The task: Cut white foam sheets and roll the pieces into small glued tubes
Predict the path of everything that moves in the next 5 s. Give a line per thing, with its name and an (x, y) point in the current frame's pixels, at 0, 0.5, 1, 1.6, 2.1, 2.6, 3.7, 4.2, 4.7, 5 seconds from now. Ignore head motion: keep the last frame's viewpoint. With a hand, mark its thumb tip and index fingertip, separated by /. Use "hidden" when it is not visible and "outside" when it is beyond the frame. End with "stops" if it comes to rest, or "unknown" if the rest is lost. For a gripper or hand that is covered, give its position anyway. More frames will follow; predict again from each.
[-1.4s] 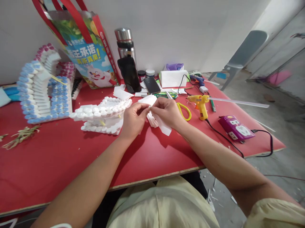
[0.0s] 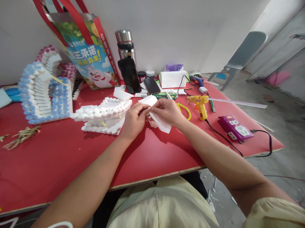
white foam sheet piece: (160, 122) (161, 119) (157, 118) (155, 121) (159, 119) (160, 119) (160, 120) (158, 115) (150, 109) (158, 115)
left hand: (150, 109)/(152, 109) (149, 108)/(151, 109) (149, 108)/(150, 109) (148, 108)/(150, 109) (152, 110)/(153, 109) (154, 111)/(156, 106) (156, 113)/(156, 116) (151, 109)/(153, 110) stops
right hand: (150, 109)/(154, 111) (152, 105)/(150, 111) (148, 109)/(153, 110) (150, 109)/(153, 112) (152, 110)/(156, 111) (152, 111)/(155, 111) (152, 112)/(155, 114) (150, 111)/(155, 110) (148, 110)/(155, 114) (153, 99)/(149, 111)

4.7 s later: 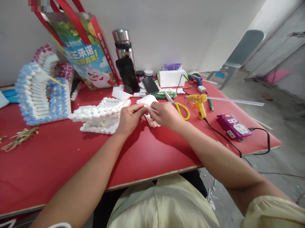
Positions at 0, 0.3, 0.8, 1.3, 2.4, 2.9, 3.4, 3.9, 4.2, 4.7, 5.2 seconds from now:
white foam sheet piece: (149, 109) (156, 115) (150, 111) (151, 108) (152, 106) (150, 106) (152, 105) (154, 111) (153, 116) (147, 108) (153, 111)
left hand: (147, 107)/(150, 109) (148, 107)/(150, 108) (148, 107)/(150, 107) (149, 107)/(150, 107) (148, 110)/(153, 102) (149, 108)/(153, 105) (146, 105)/(148, 106) stops
right hand: (147, 110)/(153, 114) (151, 98)/(147, 110) (146, 108)/(144, 111) (149, 107)/(153, 112) (150, 107)/(152, 110) (148, 108)/(151, 110) (148, 108)/(151, 109) (152, 97)/(148, 109) (147, 108)/(146, 114) (147, 111)/(151, 117) (150, 106)/(146, 108)

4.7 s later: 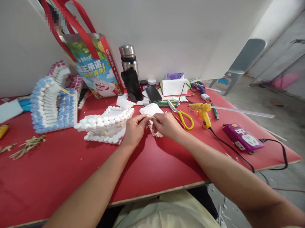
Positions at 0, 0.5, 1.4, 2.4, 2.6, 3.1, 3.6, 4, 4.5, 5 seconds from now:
white foam sheet piece: (151, 118) (156, 121) (151, 118) (149, 115) (150, 115) (152, 116) (151, 115) (152, 116) (152, 118) (154, 115)
right hand: (150, 121)/(154, 127) (154, 115)/(150, 118) (150, 118)/(155, 122) (151, 117)/(153, 121) (152, 117)/(153, 122) (154, 118)/(155, 121) (152, 117)/(154, 122) (153, 117)/(155, 120) (153, 118)/(155, 121) (152, 122)/(153, 114)

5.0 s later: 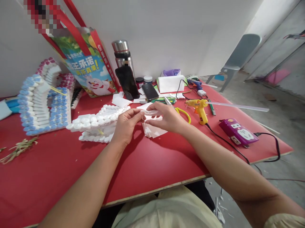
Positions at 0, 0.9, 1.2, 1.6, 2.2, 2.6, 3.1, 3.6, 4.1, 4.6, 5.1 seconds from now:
white foam sheet piece: (150, 113) (148, 113) (147, 114) (148, 115) (152, 117) (153, 119) (151, 115) (147, 115) (148, 114) (150, 119) (147, 116)
left hand: (145, 112)/(145, 113) (146, 113)/(145, 114) (147, 114)/(146, 115) (148, 115)/(146, 116) (146, 114)/(146, 114) (150, 116)/(149, 115) (148, 115)/(147, 114) (148, 115)/(146, 112) (148, 116)/(149, 113) (151, 119)/(152, 115) (150, 117)/(150, 114)
right hand: (148, 120)/(149, 112) (147, 114)/(145, 112) (146, 115)/(143, 116) (149, 116)/(144, 116) (152, 105)/(152, 110) (149, 115)/(148, 119) (149, 115)/(153, 120) (148, 115)/(150, 120) (151, 115)/(152, 120) (150, 118)/(154, 121) (150, 115)/(153, 118)

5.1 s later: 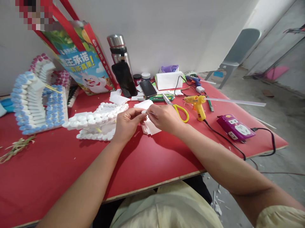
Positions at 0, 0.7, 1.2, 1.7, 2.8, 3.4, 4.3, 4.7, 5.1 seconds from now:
white foam sheet piece: (145, 113) (153, 116) (150, 115) (148, 115) (145, 114) stops
left hand: (147, 114)/(147, 111) (149, 115)/(150, 113) (148, 115)/(148, 113) (150, 116)/(149, 114) (148, 117)/(144, 114) (147, 117)/(144, 114) (147, 113)/(148, 115) (148, 115)/(147, 118) (147, 114)/(145, 117)
right hand: (147, 112)/(150, 116) (151, 106)/(147, 114) (147, 111)/(146, 115) (145, 116)/(146, 116) (149, 116)/(151, 119) (145, 116)/(150, 119) (150, 111)/(150, 112) (150, 116)/(148, 117) (149, 113)/(148, 111)

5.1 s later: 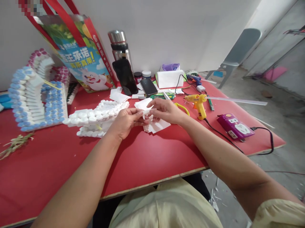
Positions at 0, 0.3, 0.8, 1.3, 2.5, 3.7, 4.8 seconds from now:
right hand: (150, 110)/(149, 109) (145, 116)/(147, 112) (151, 114)/(148, 117) (151, 114)/(148, 112) (147, 109)/(151, 112) (147, 113)/(150, 115) (147, 112)/(150, 112)

